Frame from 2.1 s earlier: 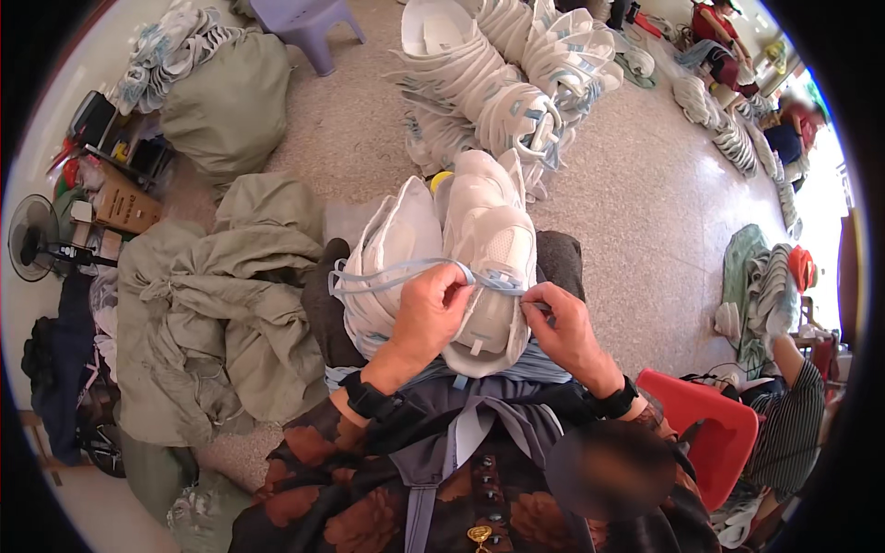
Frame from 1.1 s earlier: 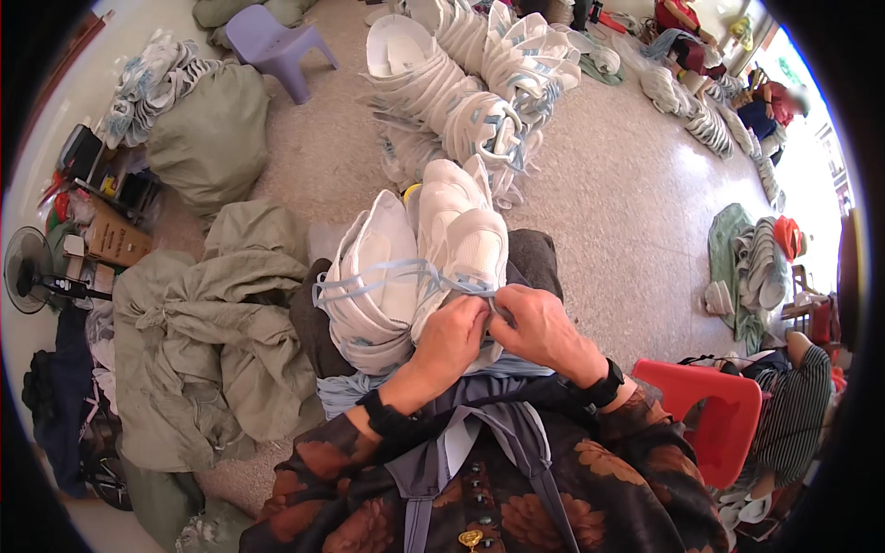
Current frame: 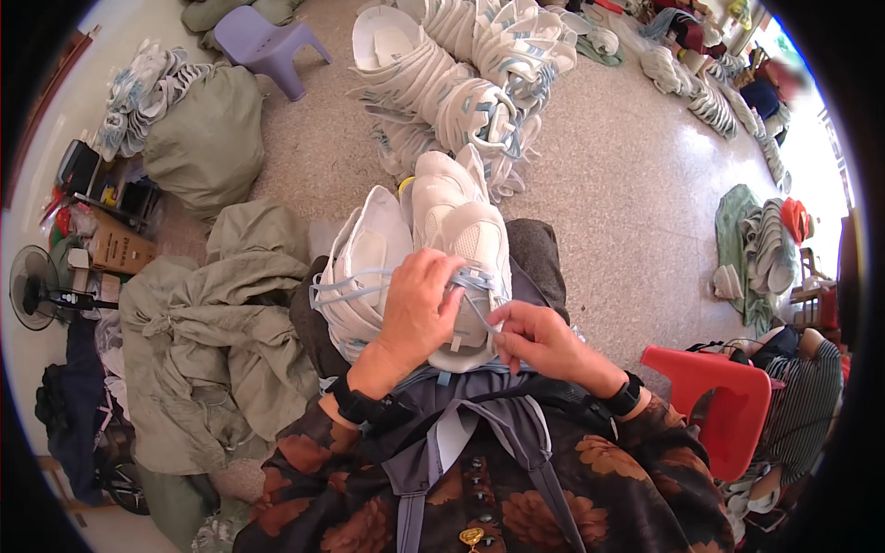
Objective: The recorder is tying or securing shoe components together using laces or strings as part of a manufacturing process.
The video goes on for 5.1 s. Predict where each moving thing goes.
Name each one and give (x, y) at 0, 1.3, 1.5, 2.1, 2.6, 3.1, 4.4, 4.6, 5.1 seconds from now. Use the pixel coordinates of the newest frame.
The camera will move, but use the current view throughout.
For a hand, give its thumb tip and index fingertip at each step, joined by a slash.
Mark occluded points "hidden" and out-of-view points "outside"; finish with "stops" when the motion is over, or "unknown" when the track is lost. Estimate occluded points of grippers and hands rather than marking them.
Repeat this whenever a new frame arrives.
white mesh shoe upper: (470, 281) (459, 280) (463, 280) (473, 259) (468, 228) (463, 239) (455, 279) stops
light blue shoelace: (473, 281) (463, 280) (465, 277) (460, 277) (458, 248) (439, 260) (459, 268) (465, 269) (464, 273)
left hand: (456, 287)/(461, 265) (183, 362)/(178, 365) (143, 410)/(143, 412) (449, 310)/(438, 284) (434, 265)/(435, 251) (430, 269)/(429, 265) (442, 272)/(432, 271) (442, 282)/(435, 279) (441, 286)/(436, 271)
right hand: (497, 336)/(490, 332) (508, 318)/(508, 303) (503, 318)/(499, 286) (493, 327)/(503, 289) (493, 282)/(498, 267) (449, 275)/(456, 270) (482, 282)/(501, 288) (525, 284)/(544, 292) (594, 306)/(603, 308)

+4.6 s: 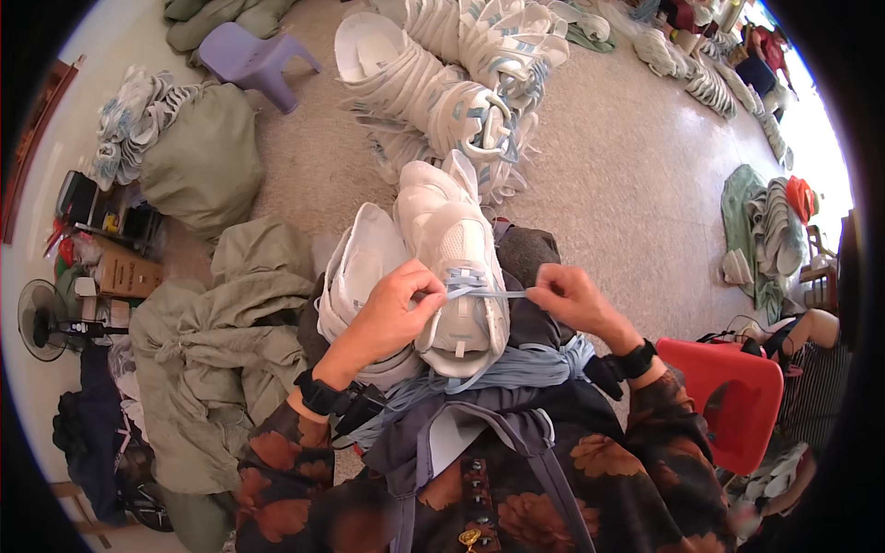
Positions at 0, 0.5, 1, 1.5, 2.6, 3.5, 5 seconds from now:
white mesh shoe upper: (463, 288) (457, 285) (459, 274) (447, 254) (457, 286) (473, 283) (457, 277)
light blue shoelace: (466, 285) (467, 287) (471, 282) (459, 265) (461, 291) stops
left hand: (443, 300)/(436, 297) (443, 304)/(436, 289) (467, 306)/(463, 301) (475, 301)/(469, 289) (146, 313)/(147, 316) (438, 293)/(439, 291) (483, 327)/(487, 307)
right hand: (529, 295)/(549, 301) (601, 309)/(611, 310) (484, 366)/(481, 360) (490, 374)/(485, 370) (743, 260)/(739, 265) (542, 300)/(536, 298) (503, 298)/(505, 293)

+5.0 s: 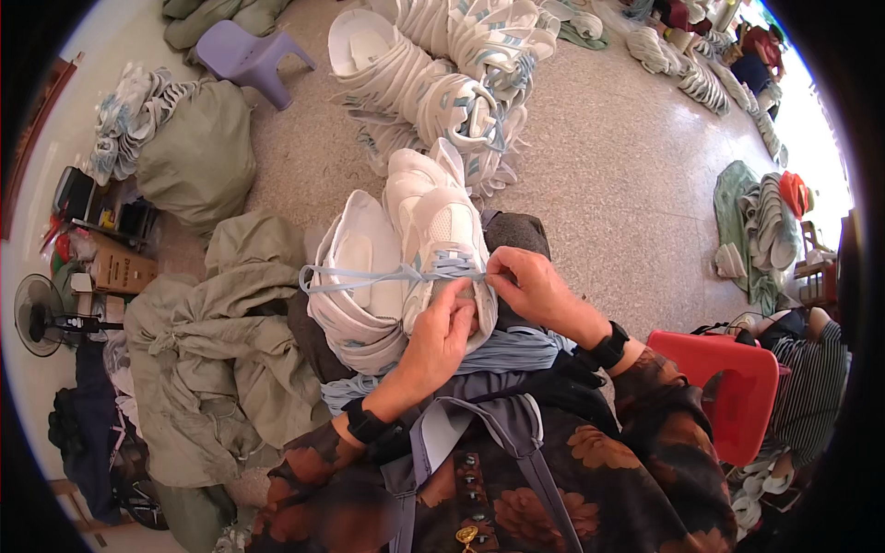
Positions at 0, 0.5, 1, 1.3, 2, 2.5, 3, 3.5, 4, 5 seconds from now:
white mesh shoe upper: (449, 267) (447, 266) (452, 269) (457, 268) (449, 251) (448, 271) (453, 265) (457, 251) (469, 271) (461, 273)
light blue shoelace: (452, 268) (447, 270) (446, 269) (454, 270) (457, 262) (454, 270) (443, 268) (425, 269) (469, 271) (469, 275)
left hand: (471, 308)/(475, 290) (467, 292)/(470, 290) (377, 330)/(378, 324) (450, 310)/(445, 296) (463, 296)/(462, 290) (280, 393)/(277, 393) (430, 325)/(416, 299) (432, 292)/(426, 283) (435, 297)/(427, 293) (446, 279)/(455, 267)
right hand: (491, 280)/(493, 276) (486, 300)/(491, 279) (475, 283)/(477, 274) (485, 302)/(489, 301) (483, 316)/(492, 302) (496, 308)/(496, 286) (474, 297)/(462, 281) (450, 293)/(445, 282) (659, 281)/(660, 280) (496, 303)/(505, 299)

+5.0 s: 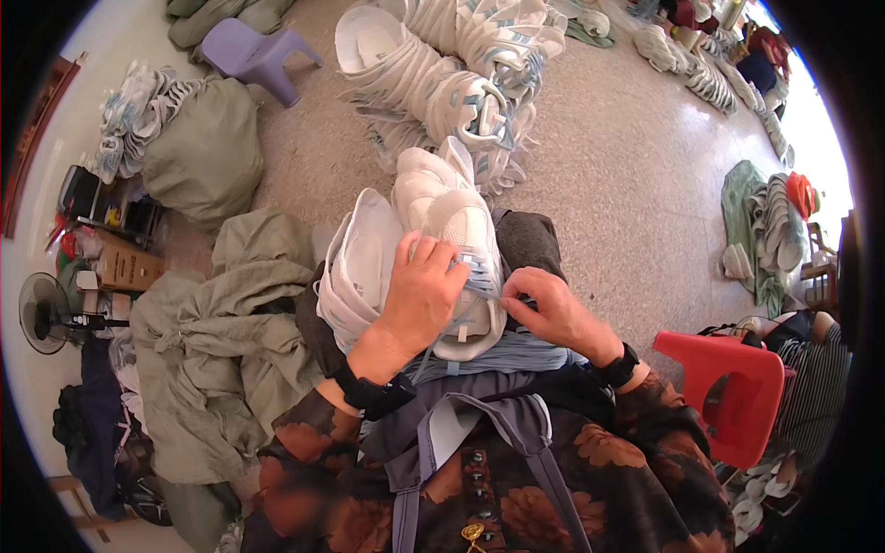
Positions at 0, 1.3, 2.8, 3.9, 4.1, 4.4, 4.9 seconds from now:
light blue shoelace: (478, 275) (473, 279) (462, 277) (487, 267) (491, 262) (444, 290) (473, 275)
left hand: (456, 279)/(464, 267) (443, 299)/(442, 284) (465, 298)/(473, 281) (455, 296)/(463, 280) (457, 297)/(463, 279) (474, 323)/(469, 286) (464, 301)/(467, 284)
right hand: (505, 303)/(514, 299) (579, 298)/(586, 298) (515, 327)/(511, 326) (614, 304)/(615, 309) (628, 304)/(632, 307) (513, 266)/(507, 276) (500, 314)/(506, 312)

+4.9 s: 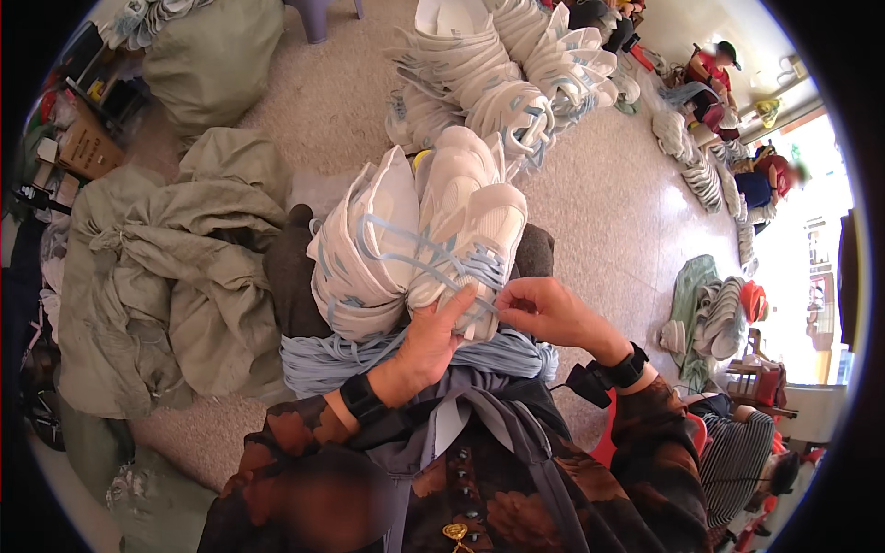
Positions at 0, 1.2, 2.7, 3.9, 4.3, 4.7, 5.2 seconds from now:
light blue shoelace: (481, 267) (441, 256) (477, 278) (485, 280) (494, 278) (495, 281) (466, 269)
left hand: (470, 289)/(472, 273) (461, 301)/(465, 280) (462, 305)/(468, 284) (447, 335)/(460, 325) (465, 338)/(478, 331) (427, 358)/(426, 331) (433, 326)/(440, 320)
right hand: (500, 311)/(505, 311) (478, 294)/(482, 289) (577, 335)/(581, 332) (534, 344)/(532, 348) (503, 336)/(496, 333) (649, 331)/(638, 332) (749, 334)/(751, 325)

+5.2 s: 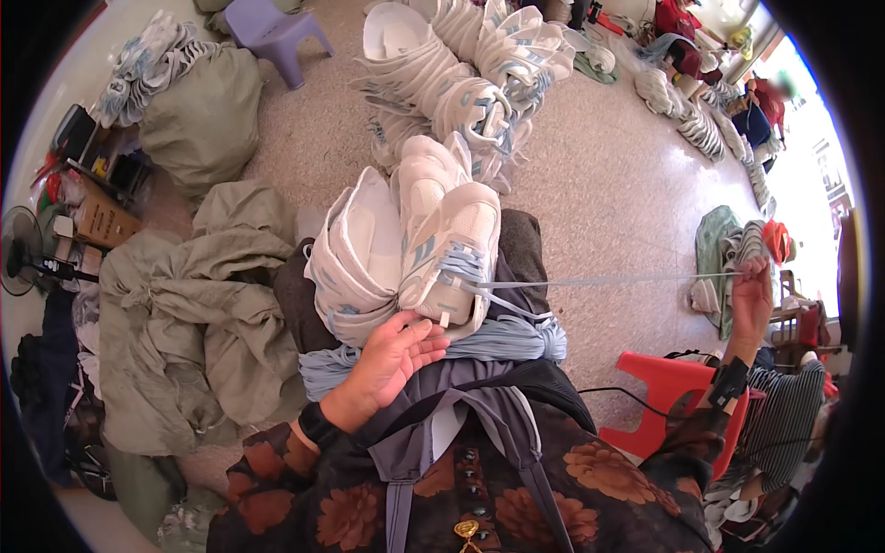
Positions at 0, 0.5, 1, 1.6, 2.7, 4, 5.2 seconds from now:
light blue shoelace: (463, 267) (464, 268) (464, 267) (465, 267) (451, 251) (460, 268) (459, 263)
left hand: (424, 322)/(433, 316) (438, 298)/(452, 286) (443, 301)/(456, 287) (442, 301)/(455, 285) (454, 314)/(464, 304) (416, 291)/(428, 276) (162, 205)/(166, 199)
right hand: (767, 268)/(766, 258) (550, 289)/(540, 284) (480, 295)/(481, 301) (482, 295)/(486, 301) (450, 274)/(454, 267) (487, 309)/(498, 308) (707, 256)/(701, 273)

